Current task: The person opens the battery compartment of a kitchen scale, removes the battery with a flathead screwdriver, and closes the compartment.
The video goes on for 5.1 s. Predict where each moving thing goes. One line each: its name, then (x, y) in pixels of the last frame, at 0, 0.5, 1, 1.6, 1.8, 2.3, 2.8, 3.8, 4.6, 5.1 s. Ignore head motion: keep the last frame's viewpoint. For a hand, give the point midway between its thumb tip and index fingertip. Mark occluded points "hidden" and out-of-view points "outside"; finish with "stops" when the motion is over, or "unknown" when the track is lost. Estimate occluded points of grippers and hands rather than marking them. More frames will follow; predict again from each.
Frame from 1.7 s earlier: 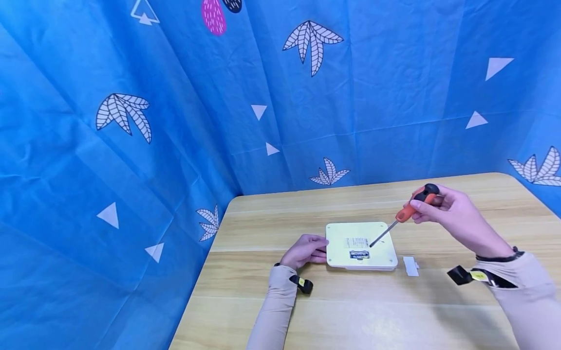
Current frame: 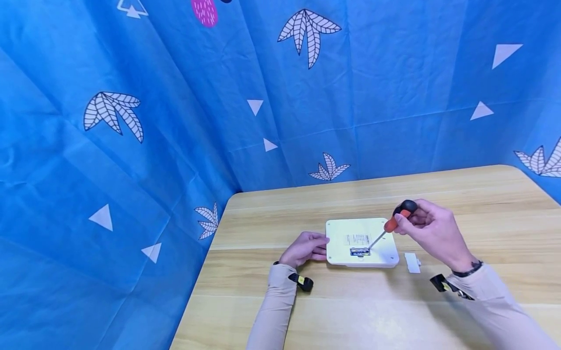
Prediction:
orange and black screwdriver: (393, 224) (388, 229) (396, 224) (405, 222) (406, 222) (404, 222) (405, 221) (405, 221) (407, 219) (403, 220)
right hand: (395, 218) (389, 225) (400, 218) (415, 210) (415, 209) (417, 208) (417, 208) (418, 208) (419, 206) (411, 211)

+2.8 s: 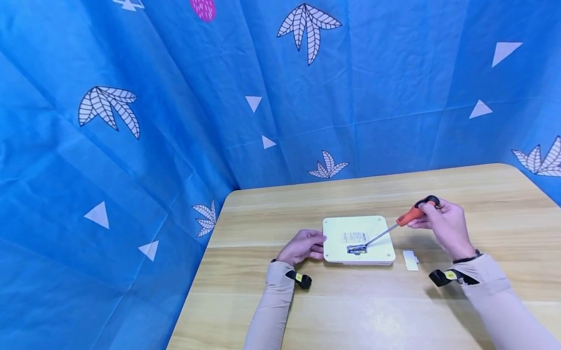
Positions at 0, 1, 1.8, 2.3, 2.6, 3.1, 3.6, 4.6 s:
orange and black screwdriver: (403, 220) (404, 220) (406, 217) (401, 219) (396, 222) (393, 225) (392, 225) (389, 227)
right hand: (416, 207) (416, 206) (418, 204) (410, 210) (402, 214) (397, 217) (396, 218) (391, 223)

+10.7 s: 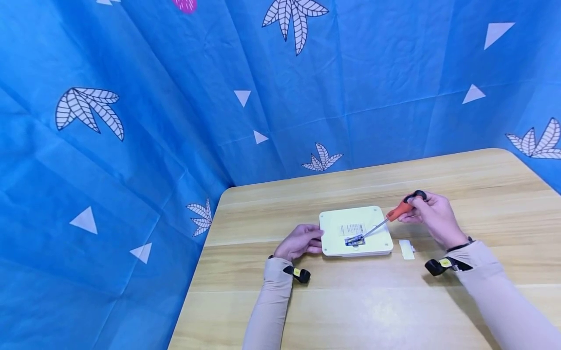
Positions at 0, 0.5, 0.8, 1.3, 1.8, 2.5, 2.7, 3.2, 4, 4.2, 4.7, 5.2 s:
orange and black screwdriver: (394, 214) (396, 212) (397, 212) (400, 210) (397, 212) (398, 212) (394, 212) (395, 214) (417, 204) (433, 197) (454, 202) (458, 225)
right hand: (402, 202) (407, 199) (409, 198) (411, 195) (407, 199) (408, 200) (401, 202) (403, 202) (432, 190) (448, 184) (454, 198) (448, 232)

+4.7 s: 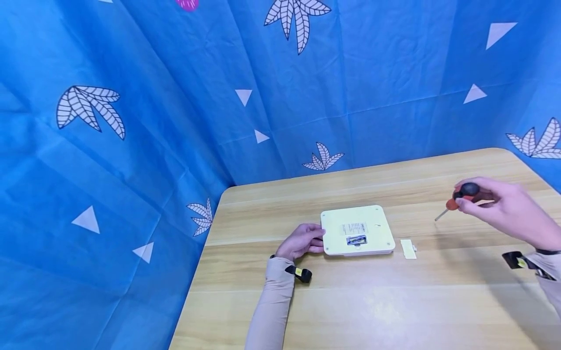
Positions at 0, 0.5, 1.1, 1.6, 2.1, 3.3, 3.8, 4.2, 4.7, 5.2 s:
orange and black screwdriver: (455, 202) (458, 226) (451, 248) (451, 257) (451, 259) stops
right hand: (455, 199) (449, 231) (441, 264) (443, 280) (439, 284) (391, 231) (374, 229) (367, 232) (355, 238) (351, 238)

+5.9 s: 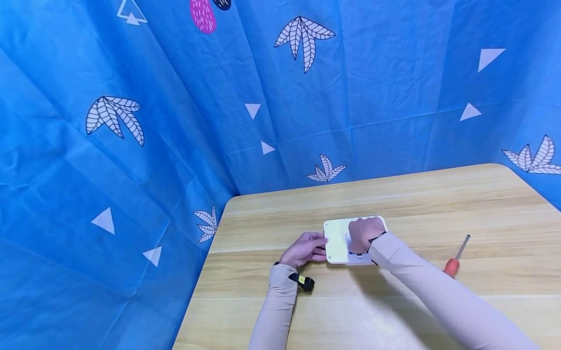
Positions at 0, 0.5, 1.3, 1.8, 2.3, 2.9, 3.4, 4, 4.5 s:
small dark battery: hidden hidden hidden hidden (397, 213) (418, 214) (421, 222) stops
right hand: (355, 245) (353, 246) (364, 235) (378, 227) (397, 220) (418, 221) (421, 228) stops

